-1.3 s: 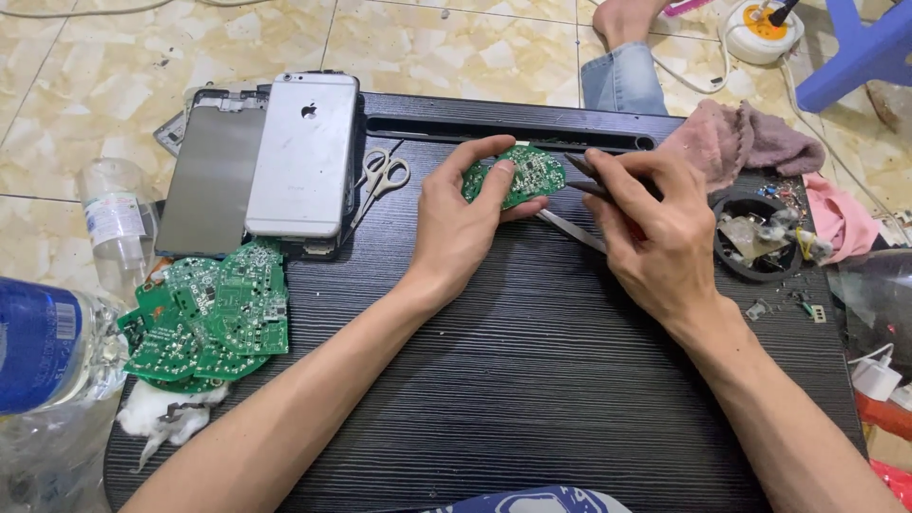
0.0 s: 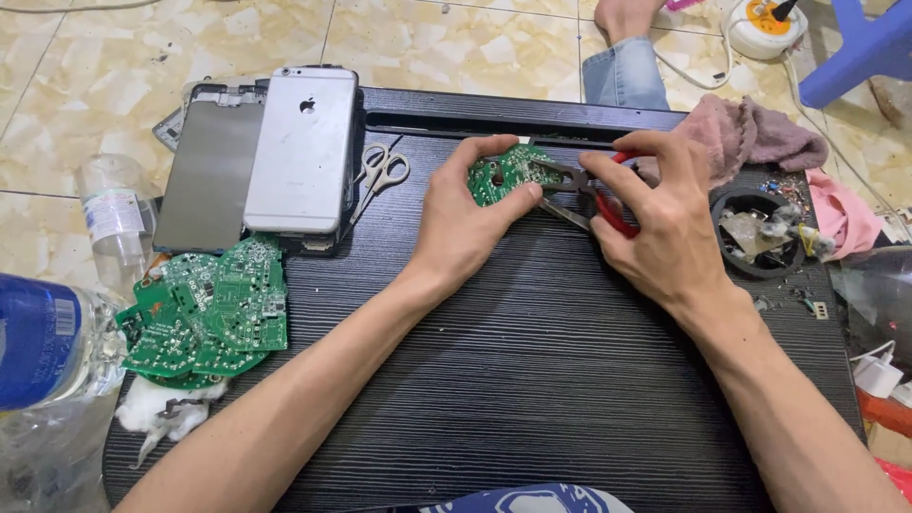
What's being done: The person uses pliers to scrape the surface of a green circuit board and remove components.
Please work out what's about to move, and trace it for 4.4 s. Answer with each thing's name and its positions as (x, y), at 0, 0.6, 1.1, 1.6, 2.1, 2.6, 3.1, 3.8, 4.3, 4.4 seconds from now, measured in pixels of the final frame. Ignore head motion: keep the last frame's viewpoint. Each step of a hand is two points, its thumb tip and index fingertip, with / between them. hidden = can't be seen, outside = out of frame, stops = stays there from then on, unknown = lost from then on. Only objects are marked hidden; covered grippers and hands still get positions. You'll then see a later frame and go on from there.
right hand: (600, 204)/(583, 155) (607, 204)/(580, 159) (599, 209)/(576, 174) (605, 208)/(580, 183) (592, 203)/(583, 148) (569, 192)/(576, 158) (587, 195)/(583, 151) (597, 207)/(571, 168) stops

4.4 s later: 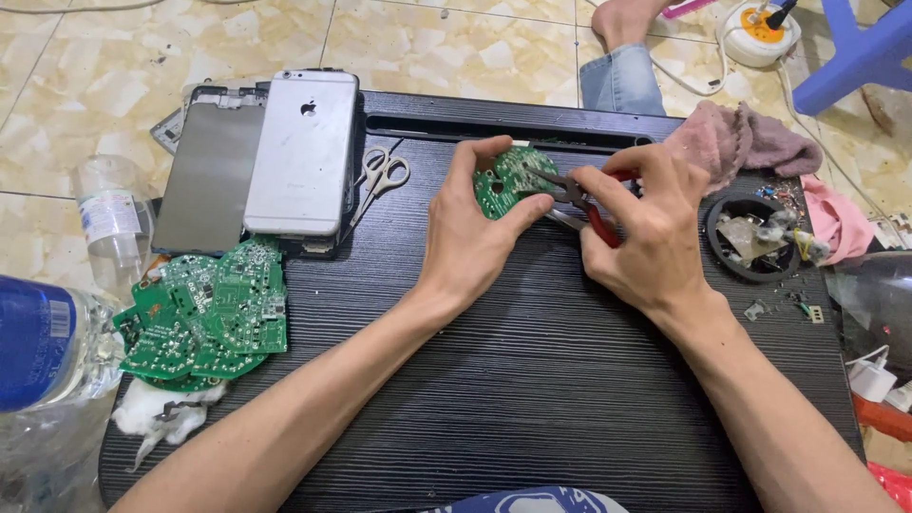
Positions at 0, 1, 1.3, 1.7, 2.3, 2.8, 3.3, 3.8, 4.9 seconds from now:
left hand: (554, 200)/(510, 139) (547, 206)/(519, 152) (546, 203)/(522, 156) (541, 192)/(500, 128) (545, 199)/(517, 133) (539, 193)/(501, 137) (537, 194)/(503, 136) (533, 189)/(494, 135) (533, 190)/(492, 139)
right hand: (595, 214)/(570, 172) (597, 216)/(566, 174) (597, 212)/(567, 176) (585, 204)/(575, 166) (571, 204)/(573, 175) (565, 195)/(578, 170) (557, 205)/(563, 168) (570, 202)/(580, 157) (558, 203)/(568, 181)

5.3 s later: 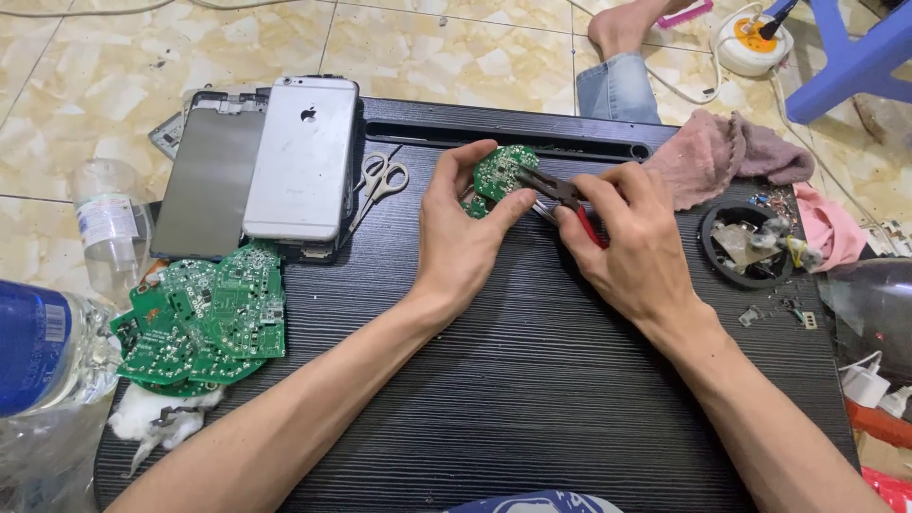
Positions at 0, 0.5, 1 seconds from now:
left hand: (530, 196)/(488, 143) (529, 193)/(500, 134) (526, 193)/(507, 135)

